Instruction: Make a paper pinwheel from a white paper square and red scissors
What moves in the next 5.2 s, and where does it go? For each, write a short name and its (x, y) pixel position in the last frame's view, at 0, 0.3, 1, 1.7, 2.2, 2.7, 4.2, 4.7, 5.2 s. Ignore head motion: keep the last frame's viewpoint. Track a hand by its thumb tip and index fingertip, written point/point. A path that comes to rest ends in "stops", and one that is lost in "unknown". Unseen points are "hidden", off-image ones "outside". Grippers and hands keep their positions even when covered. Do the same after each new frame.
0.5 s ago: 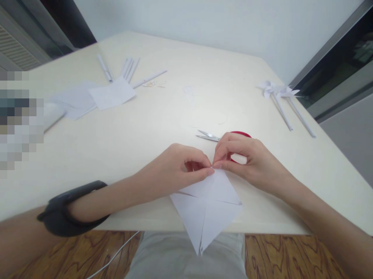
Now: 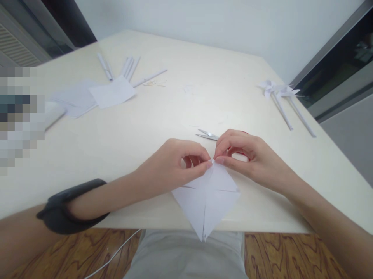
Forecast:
white paper square with diagonal slits: (206, 193) (209, 195) (211, 198) (213, 214) (204, 222) (205, 220) (197, 192) (199, 193) (196, 191)
left hand: (210, 164)/(208, 172) (210, 166)/(211, 169) (211, 163)/(209, 168) (212, 176)/(214, 180) (212, 177)/(214, 181) (211, 166)/(211, 171) (209, 163)/(212, 164) (212, 162)/(212, 162) (208, 163)/(212, 167)
right hand: (218, 159)/(217, 163) (218, 161)/(219, 165) (219, 164)/(217, 166) (220, 172)/(217, 175) (222, 173)/(213, 183) (223, 167)/(219, 168) (219, 160)/(217, 161) (218, 162)/(219, 163) (219, 165)/(219, 165)

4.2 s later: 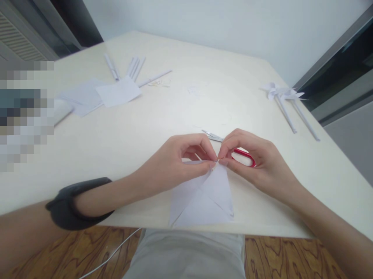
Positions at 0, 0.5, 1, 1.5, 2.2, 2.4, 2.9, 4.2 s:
white paper square with diagonal slits: (202, 192) (203, 193) (200, 191) (200, 191) (233, 200) (217, 214) (215, 217) (230, 200)
red-handled scissors: (223, 140) (223, 140) (223, 140) (223, 140) (225, 141) (226, 141) (224, 137) (250, 148)
left hand: (214, 163)/(217, 165) (216, 162)/(216, 162) (213, 163)/(216, 168) (210, 161)/(216, 164) (216, 154)/(211, 156) (215, 148)/(210, 151) (214, 180)/(219, 177) (223, 162)/(217, 166)
right hand: (224, 161)/(222, 162) (222, 163)/(224, 164) (224, 166)/(224, 166) (229, 151)/(228, 151) (233, 150)/(236, 145) (230, 155)/(231, 145) (229, 150)/(233, 141) (221, 169)/(234, 143)

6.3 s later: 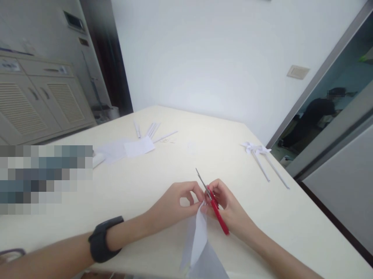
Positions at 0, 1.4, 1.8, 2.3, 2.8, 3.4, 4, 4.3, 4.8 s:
white paper square with diagonal slits: (200, 244) (200, 206) (199, 206) (198, 195) (202, 197) (202, 194) (201, 192) (202, 196) (202, 197)
red-handled scissors: (210, 198) (218, 187) (220, 188) (222, 184) (219, 187) stops
left hand: (202, 204)/(204, 207) (211, 190)/(212, 189) (210, 189)/(212, 189) (207, 181)/(209, 182) (204, 185)/(208, 180) (205, 182)/(208, 179) (207, 177)/(209, 178) (204, 185)/(208, 179) (204, 185)/(208, 180)
right hand: (201, 212)/(212, 197) (216, 201)/(220, 186) (215, 200)/(219, 184) (217, 192)/(222, 184) (218, 198)/(221, 184) (221, 194)/(224, 184) (221, 194)/(224, 188) (220, 197)/(223, 185) (220, 197)/(224, 185)

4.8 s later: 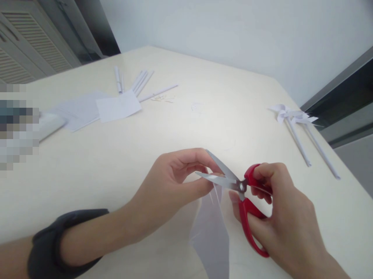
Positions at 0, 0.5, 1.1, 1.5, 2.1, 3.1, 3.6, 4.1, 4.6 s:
white paper square with diagonal slits: (211, 231) (210, 231) (213, 234) (212, 231) (212, 229) (192, 221) (196, 222) (208, 225) (205, 222)
red-handled scissors: (243, 188) (243, 189) (244, 188) (245, 191) (245, 191) (237, 169) stops
left hand: (214, 183)/(224, 179) (215, 183)/(223, 181) (224, 178)/(226, 179) (220, 182)/(224, 181) (214, 183)/(222, 181) (219, 185)/(215, 181) (221, 185)/(217, 177) (218, 181)/(218, 167) (223, 186)/(219, 165)
right hand: (240, 198)/(252, 183) (242, 196)/(254, 187) (245, 195)/(257, 191) (246, 200)/(255, 186) (246, 197)/(254, 186) (244, 180)/(245, 173) (213, 190)/(221, 179) (224, 183)/(222, 182) (221, 186)/(220, 181)

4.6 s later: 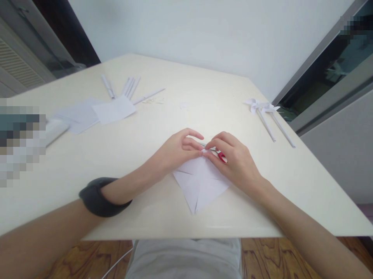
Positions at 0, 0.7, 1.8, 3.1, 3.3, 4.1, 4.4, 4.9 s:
white paper square with diagonal slits: (199, 178) (207, 166) (210, 170) (205, 159) stops
left hand: (208, 151)/(205, 141) (205, 160)/(207, 146) (207, 163)/(213, 147) (203, 156)/(202, 154) (203, 157)/(201, 156) (205, 159)/(205, 156) (205, 157)/(204, 157) (202, 157)/(202, 157)
right hand: (207, 153)/(207, 152) (217, 146)/(216, 149) (217, 162)/(211, 163) (214, 164)/(212, 161) (215, 163)/(212, 160) (216, 163)/(213, 162) (215, 163)/(213, 162) (226, 152)/(226, 142)

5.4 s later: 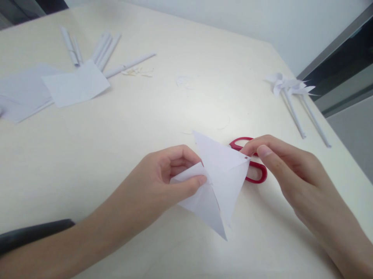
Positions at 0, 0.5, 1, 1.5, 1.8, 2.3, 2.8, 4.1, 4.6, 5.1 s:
white paper square with diagonal slits: (213, 181) (214, 181) (215, 186) (219, 191) (221, 196) (218, 196) stops
left hand: (209, 175)/(208, 174) (207, 176)/(206, 173) (206, 185)/(205, 184) (208, 196)/(213, 193) (206, 200)/(217, 201) (212, 198)/(215, 198) (219, 194)/(214, 196) (213, 198)/(215, 192) (217, 196)/(212, 191) (207, 193)/(226, 171)
right hand: (256, 152)/(246, 162) (249, 170)/(244, 166) (232, 193)/(228, 170) (221, 220)/(218, 180) (219, 218)/(218, 182) (220, 197)/(224, 189) (214, 195)/(227, 192) (221, 190)/(227, 193) (221, 187)/(223, 186) (227, 204)/(225, 180)

